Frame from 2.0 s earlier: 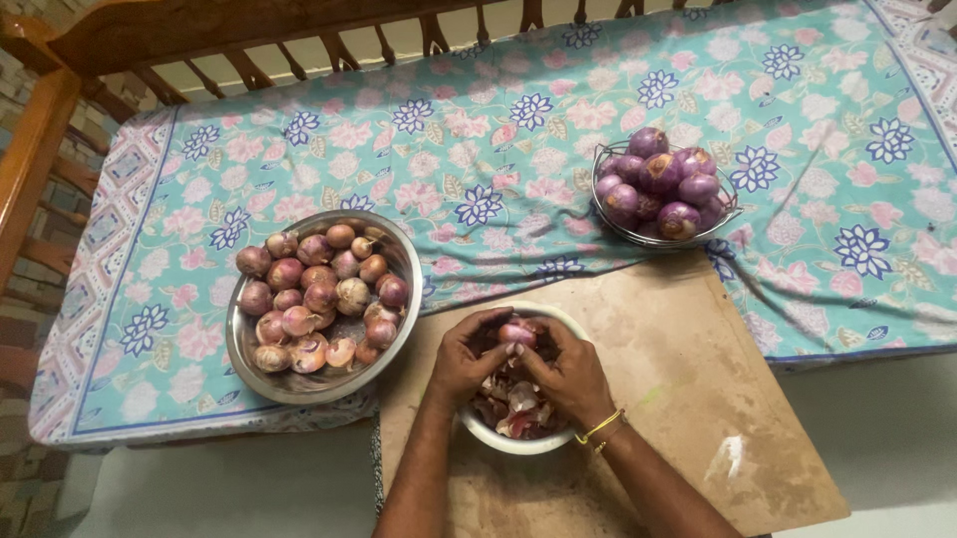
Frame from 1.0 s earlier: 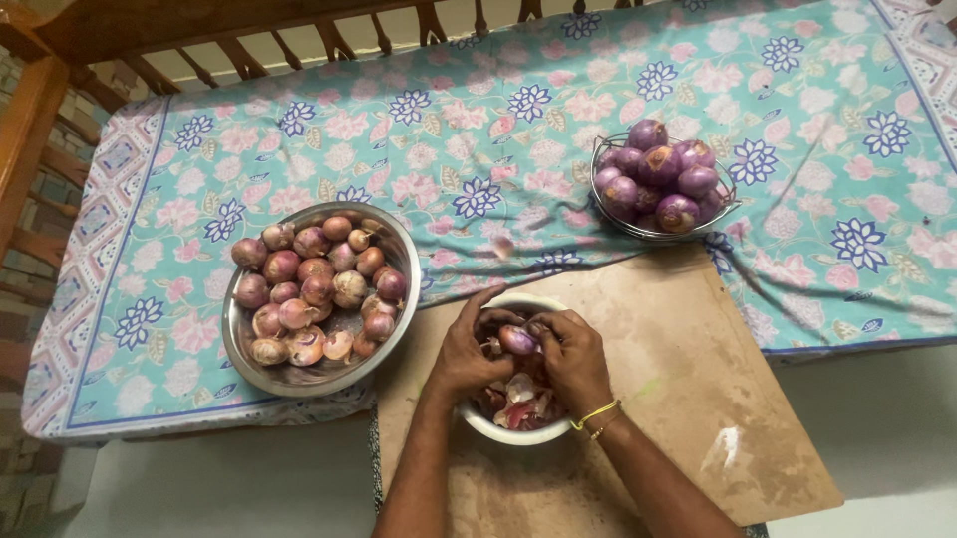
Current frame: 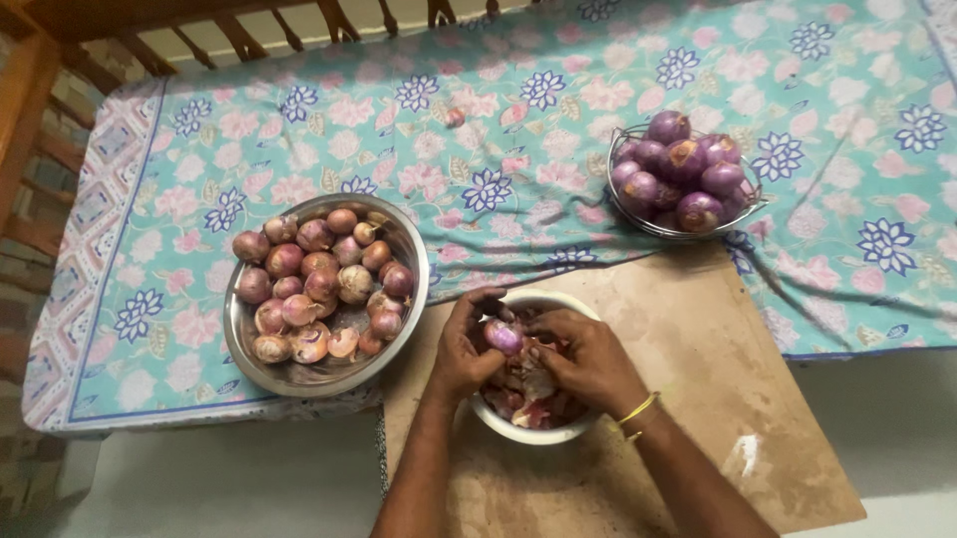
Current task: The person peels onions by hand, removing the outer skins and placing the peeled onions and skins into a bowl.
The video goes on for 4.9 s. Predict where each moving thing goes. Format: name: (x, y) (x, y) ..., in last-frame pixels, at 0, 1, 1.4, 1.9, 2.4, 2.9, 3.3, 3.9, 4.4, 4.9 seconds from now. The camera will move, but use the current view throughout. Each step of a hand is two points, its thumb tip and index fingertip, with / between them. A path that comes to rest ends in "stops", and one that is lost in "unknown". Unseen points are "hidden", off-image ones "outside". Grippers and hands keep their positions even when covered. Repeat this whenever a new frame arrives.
small red onion: (502, 336) (518, 329) (522, 338) (516, 335) (516, 331) (515, 341) (518, 335) stops
left hand: (502, 350)/(501, 294) (503, 359)/(511, 304) (517, 364)/(519, 304) (506, 346)/(517, 314) (504, 345)/(522, 313) (532, 358)/(524, 320) (528, 349)/(528, 314) (524, 358)/(523, 315) (528, 361)/(521, 317) (535, 358)/(519, 316)
right hand: (539, 352)/(531, 329) (518, 358)/(529, 305) (525, 363)/(520, 317) (521, 361)/(536, 325) (520, 357)/(544, 345) (525, 361)/(534, 322) (523, 358)/(542, 340) (532, 349)/(537, 319) (530, 336)/(530, 325) (537, 330)/(543, 325)

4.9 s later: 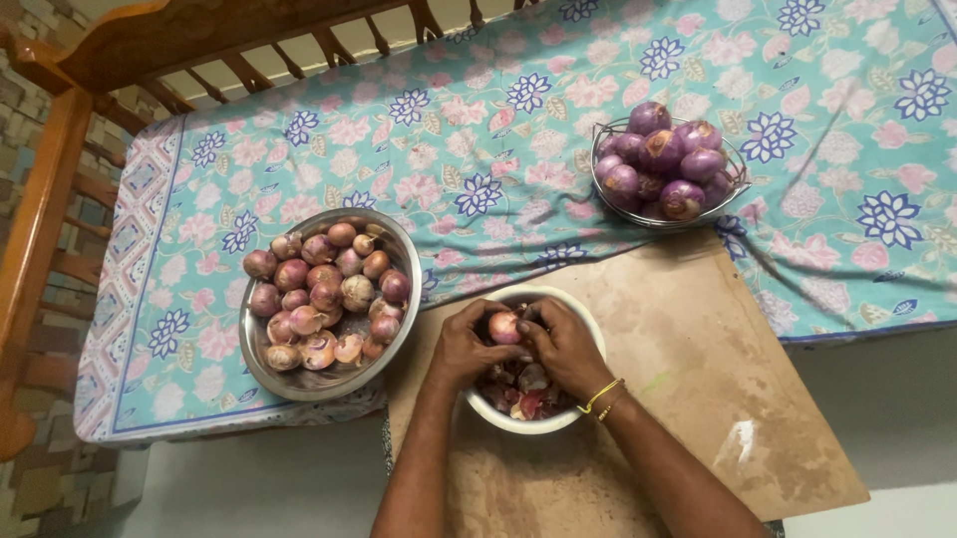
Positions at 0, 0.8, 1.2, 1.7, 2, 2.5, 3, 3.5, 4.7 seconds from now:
left hand: (524, 352)/(508, 313) (516, 344)/(494, 306) (505, 327)/(506, 305) (500, 315)/(508, 312) (487, 299)/(498, 304) (491, 302)/(506, 303) (491, 301)/(504, 298) (503, 307)/(513, 302) (509, 311)/(516, 306)
right hand: (524, 325)/(531, 320) (510, 346)/(511, 315) (524, 327)/(526, 320) (518, 338)/(517, 328) (509, 357)/(514, 345) (500, 362)/(511, 351) (519, 343)/(521, 311) (511, 343)/(518, 312) (502, 349)/(523, 324)

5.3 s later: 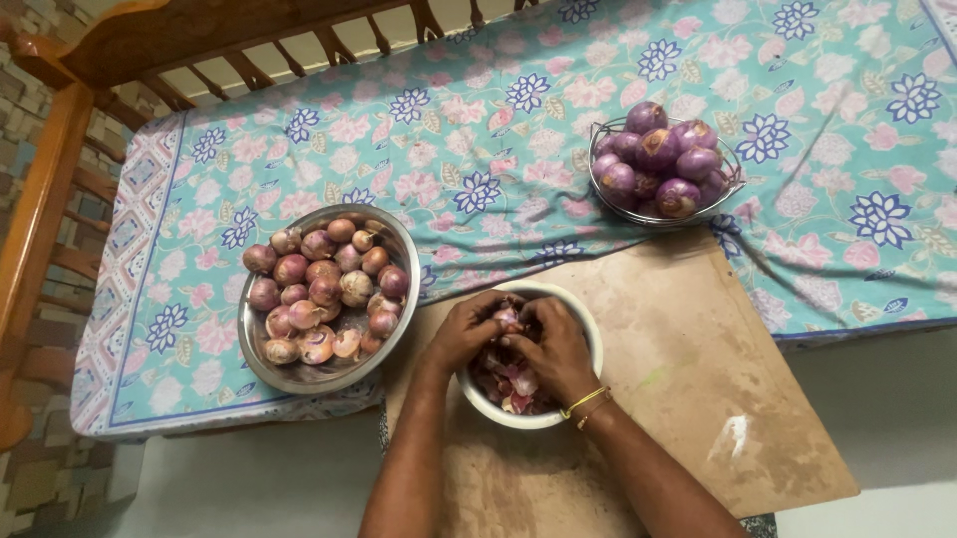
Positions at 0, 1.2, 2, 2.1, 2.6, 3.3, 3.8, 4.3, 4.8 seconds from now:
small red onion: (507, 320) (499, 306) (508, 307) (508, 307) (503, 307) (485, 301) (503, 312) stops
left hand: (504, 322)/(517, 302) (490, 306)/(491, 281) (496, 302)/(500, 271) (497, 304)/(499, 273) (503, 313)/(496, 277) (471, 297)/(458, 261) (491, 318)/(476, 265) (499, 320)/(487, 266) (493, 306)/(477, 264)
right hand: (505, 337)/(525, 311) (519, 327)/(522, 316) (510, 331)/(514, 306) (520, 328)/(520, 312) (519, 333)/(516, 316) (510, 366)/(506, 342) (518, 341)/(532, 307) (528, 328)/(526, 313) (525, 340)/(513, 318)

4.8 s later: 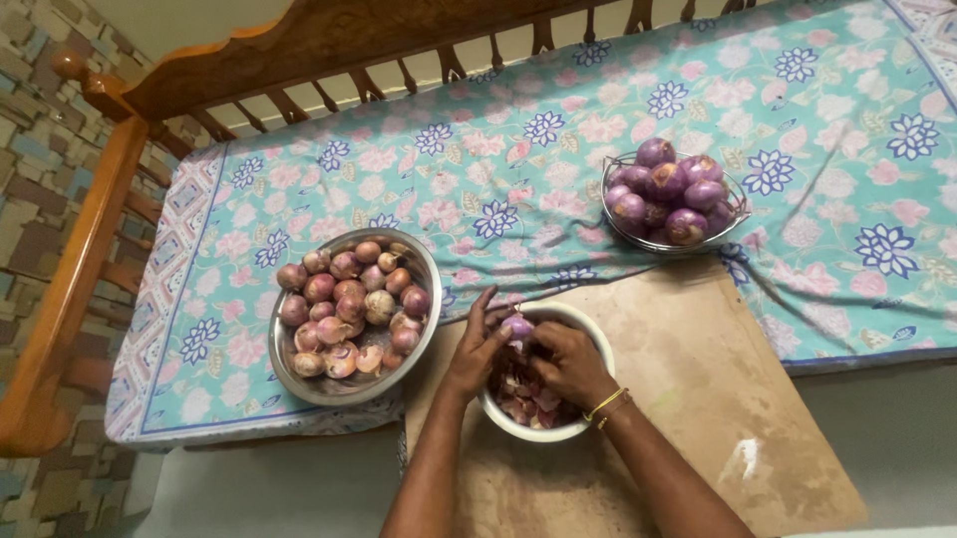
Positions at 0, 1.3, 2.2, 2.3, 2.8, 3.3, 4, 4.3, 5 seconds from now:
small red onion: (516, 329) (514, 333) (527, 339) (528, 342) (517, 356) (512, 357) (506, 348) (502, 343) (508, 339)
left hand: (507, 326)/(492, 286) (508, 343)/(517, 309) (526, 359)/(525, 315) (530, 363)/(533, 321) (512, 340)/(521, 307) (507, 321)/(508, 293) (495, 311)/(504, 293) (489, 305)/(501, 290) (495, 302)/(501, 288)
right hand: (537, 360)/(526, 339) (522, 354)/(528, 317) (541, 326)/(543, 316) (543, 324)/(544, 313) (530, 339)/(521, 324) (519, 349)/(515, 334) (522, 343)/(520, 340) (524, 341)/(520, 329) (509, 361)/(523, 330)

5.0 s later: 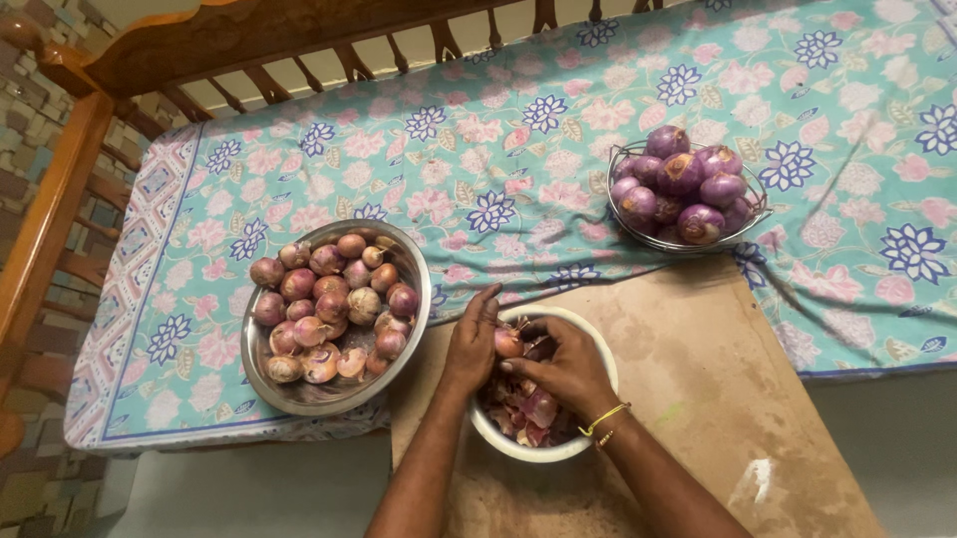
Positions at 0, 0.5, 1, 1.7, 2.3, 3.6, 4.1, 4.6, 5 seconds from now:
left hand: (493, 302)/(499, 287) (495, 302)/(505, 288) (496, 302)/(505, 287) (493, 300)/(502, 288) (494, 299)/(501, 290) (496, 308)/(505, 300) (490, 304)/(504, 302) (503, 337)/(524, 313) (488, 316)/(506, 298)
right hand: (507, 367)/(523, 333) (507, 366)/(521, 336) (507, 364)/(524, 334) (507, 357)/(520, 337) (508, 351)/(525, 342) (503, 358)/(513, 326) (504, 360)/(523, 326) (517, 350)/(525, 331) (516, 356)/(516, 326)

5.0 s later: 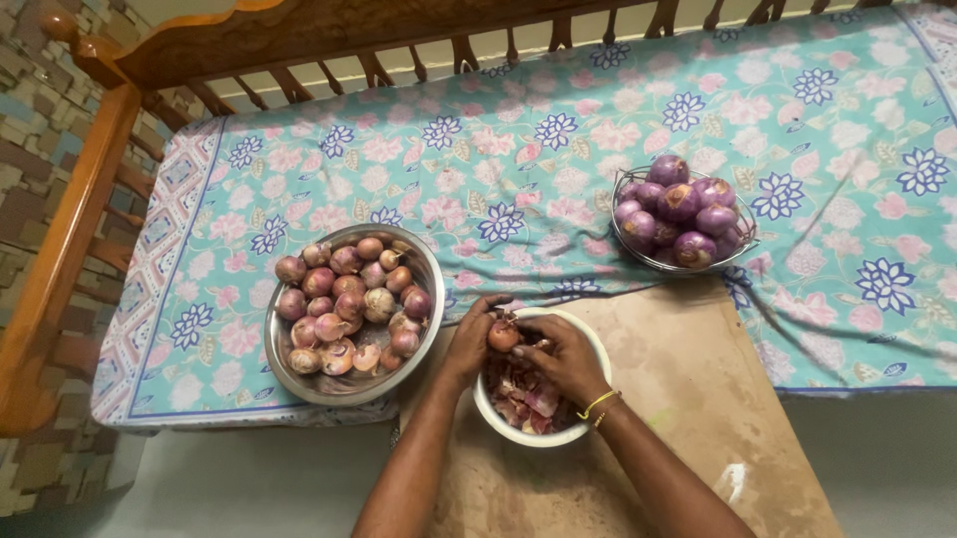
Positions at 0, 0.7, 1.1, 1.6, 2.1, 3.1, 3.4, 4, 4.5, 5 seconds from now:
small red onion: (502, 335) (509, 336) (506, 332) (506, 335) (510, 336) (517, 325) (516, 326) (516, 326) (513, 321) (506, 314)
left hand: (493, 315)/(509, 298) (495, 311)/(511, 296) (493, 310)/(509, 294) (492, 310)/(509, 295) (497, 310)/(512, 296) (504, 319)/(523, 309) (501, 320)/(521, 314) (505, 322)/(519, 315) (494, 313)/(514, 302) (490, 309)/(505, 298)
right hand: (517, 353)/(519, 325) (514, 360)/(527, 331) (512, 348)/(524, 318) (522, 337)/(524, 326) (522, 337)/(525, 328) (517, 338)/(526, 320) (517, 339)/(523, 322) (514, 336)/(533, 334) (527, 334)/(533, 320) (518, 349)/(524, 344)

